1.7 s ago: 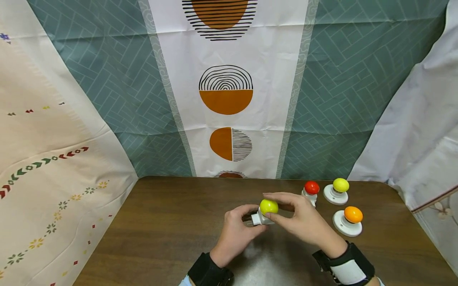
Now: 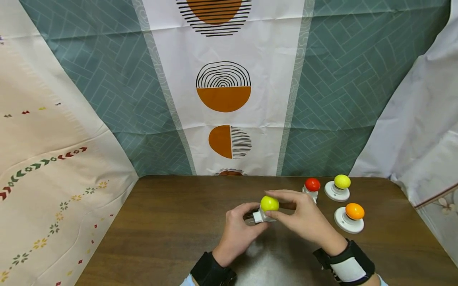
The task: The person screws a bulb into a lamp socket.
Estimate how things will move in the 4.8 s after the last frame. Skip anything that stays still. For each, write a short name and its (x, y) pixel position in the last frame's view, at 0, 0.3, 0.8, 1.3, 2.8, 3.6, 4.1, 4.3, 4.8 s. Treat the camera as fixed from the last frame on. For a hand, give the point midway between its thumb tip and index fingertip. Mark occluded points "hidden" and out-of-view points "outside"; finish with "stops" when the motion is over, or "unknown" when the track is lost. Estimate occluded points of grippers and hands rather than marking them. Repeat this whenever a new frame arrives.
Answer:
yellow-green light bulb: (270, 204) (270, 205) (270, 204) (270, 206) (267, 202) (277, 202) (300, 205) (305, 208) (313, 210)
white plug-in lamp socket: (263, 216) (263, 216) (264, 216) (264, 218) (260, 213) (268, 212) (294, 218) (300, 221) (309, 221)
left hand: (264, 216) (265, 216) (266, 215) (266, 216) (262, 211) (266, 219) (242, 200) (236, 197) (229, 197)
right hand: (265, 204) (265, 205) (265, 203) (265, 206) (262, 207) (272, 206) (295, 210) (300, 213) (309, 214)

